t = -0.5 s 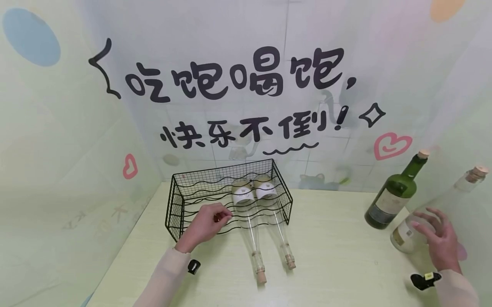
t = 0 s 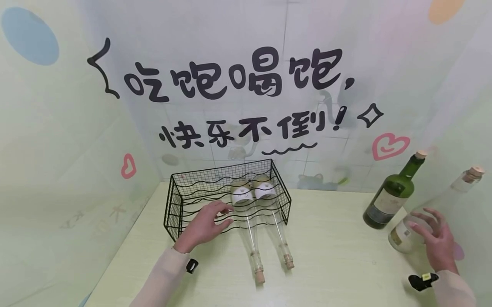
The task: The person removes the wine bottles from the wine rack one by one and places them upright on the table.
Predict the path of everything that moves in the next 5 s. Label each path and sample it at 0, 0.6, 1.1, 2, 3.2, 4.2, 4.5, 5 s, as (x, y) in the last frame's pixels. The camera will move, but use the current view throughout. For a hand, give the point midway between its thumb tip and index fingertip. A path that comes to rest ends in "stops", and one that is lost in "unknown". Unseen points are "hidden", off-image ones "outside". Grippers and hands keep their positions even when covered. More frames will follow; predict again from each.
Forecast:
clear corked bottle with white label: (247, 221) (247, 221) (247, 221) (247, 220) (251, 227) (257, 235) (261, 239) (264, 242)
left hand: (227, 216) (236, 225) (248, 243) (246, 249) (253, 262) (262, 274) (266, 277) (270, 278)

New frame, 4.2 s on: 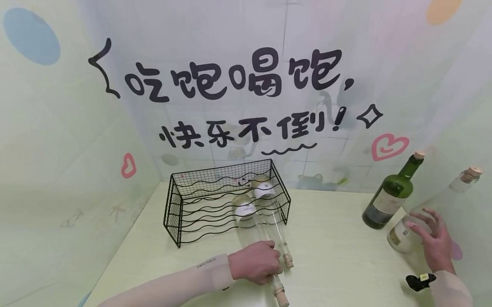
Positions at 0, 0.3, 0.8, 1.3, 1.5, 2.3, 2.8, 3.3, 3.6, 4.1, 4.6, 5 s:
clear corked bottle with white label: (256, 235) (260, 239) (263, 241) (264, 242) (264, 242) (251, 221) (243, 213) (245, 209) (253, 206) (264, 197) (284, 199) (297, 201)
left hand: (261, 274) (265, 277) (269, 277) (272, 274) (271, 264) (256, 218) (242, 198) (236, 184) (239, 180) (251, 169) (273, 170) (287, 171)
right hand: (408, 215) (408, 215) (408, 216) (408, 216) (408, 216) (411, 215) (427, 214) (440, 213) (441, 209) (422, 202) (385, 196) (360, 192)

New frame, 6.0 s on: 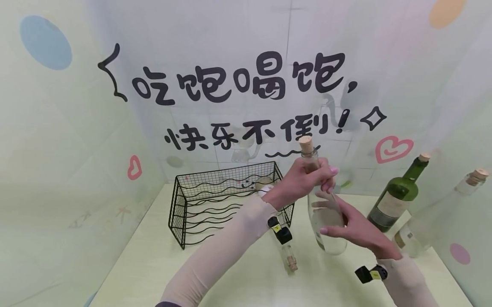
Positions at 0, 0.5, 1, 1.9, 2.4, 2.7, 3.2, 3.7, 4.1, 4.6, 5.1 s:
clear corked bottle with white label: (322, 206) (325, 208) (327, 203) (355, 181) (362, 174) (365, 173) (364, 182) (364, 189) stops
left hand: (322, 178) (330, 182) (331, 179) (274, 192) (255, 213) (251, 216) stops
right hand: (312, 208) (310, 218) (312, 215) (333, 194) (340, 184) (344, 182) (348, 184) (348, 190) (346, 193) stops

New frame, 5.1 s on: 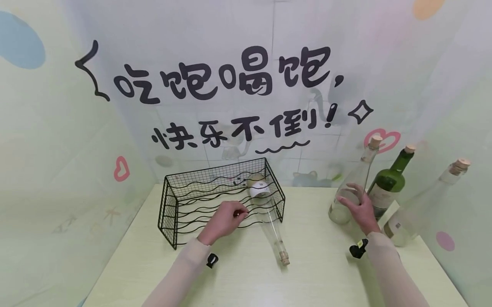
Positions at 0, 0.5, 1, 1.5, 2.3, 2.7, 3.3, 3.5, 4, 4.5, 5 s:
clear corked bottle with white label: (267, 213) (267, 213) (267, 213) (267, 213) (267, 213) (267, 213) (270, 216) (271, 218) (273, 221) (277, 228) (280, 237)
left hand: (242, 214) (249, 211) (264, 224) (275, 239) (268, 243) (267, 248) (271, 251) (273, 252) (277, 257) (280, 267) (283, 276)

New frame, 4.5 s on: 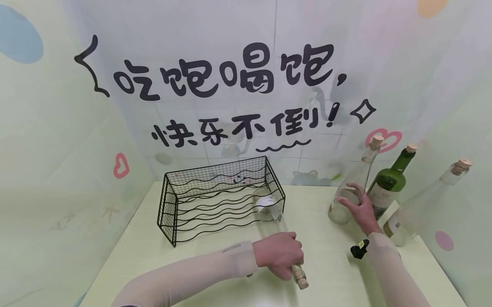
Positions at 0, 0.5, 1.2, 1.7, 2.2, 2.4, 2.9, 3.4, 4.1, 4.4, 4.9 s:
clear corked bottle with white label: (277, 228) (280, 237) (281, 236) (271, 223) (264, 215) (263, 210) (265, 208) (274, 210) (292, 213) (301, 215) (308, 215)
left hand: (279, 266) (283, 276) (284, 260) (275, 230) (266, 207) (259, 199) (253, 190) (254, 186) (273, 184) (283, 184) (294, 184)
right hand: (336, 190) (335, 190) (336, 191) (336, 191) (340, 188) (344, 186) (357, 185) (358, 189) (316, 200) (304, 203) (291, 216)

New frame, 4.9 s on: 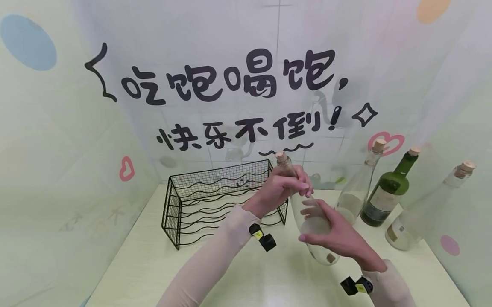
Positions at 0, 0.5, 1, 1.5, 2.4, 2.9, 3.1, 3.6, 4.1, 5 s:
clear corked bottle with white label: (311, 216) (312, 218) (316, 215) (333, 207) (372, 204) (380, 207) (384, 208) (385, 212) stops
left hand: (296, 185) (305, 187) (307, 184) (281, 181) (232, 210) (227, 218) stops
right hand: (295, 218) (295, 220) (299, 219) (316, 213) (351, 207) (361, 208) (365, 208) (369, 210) stops

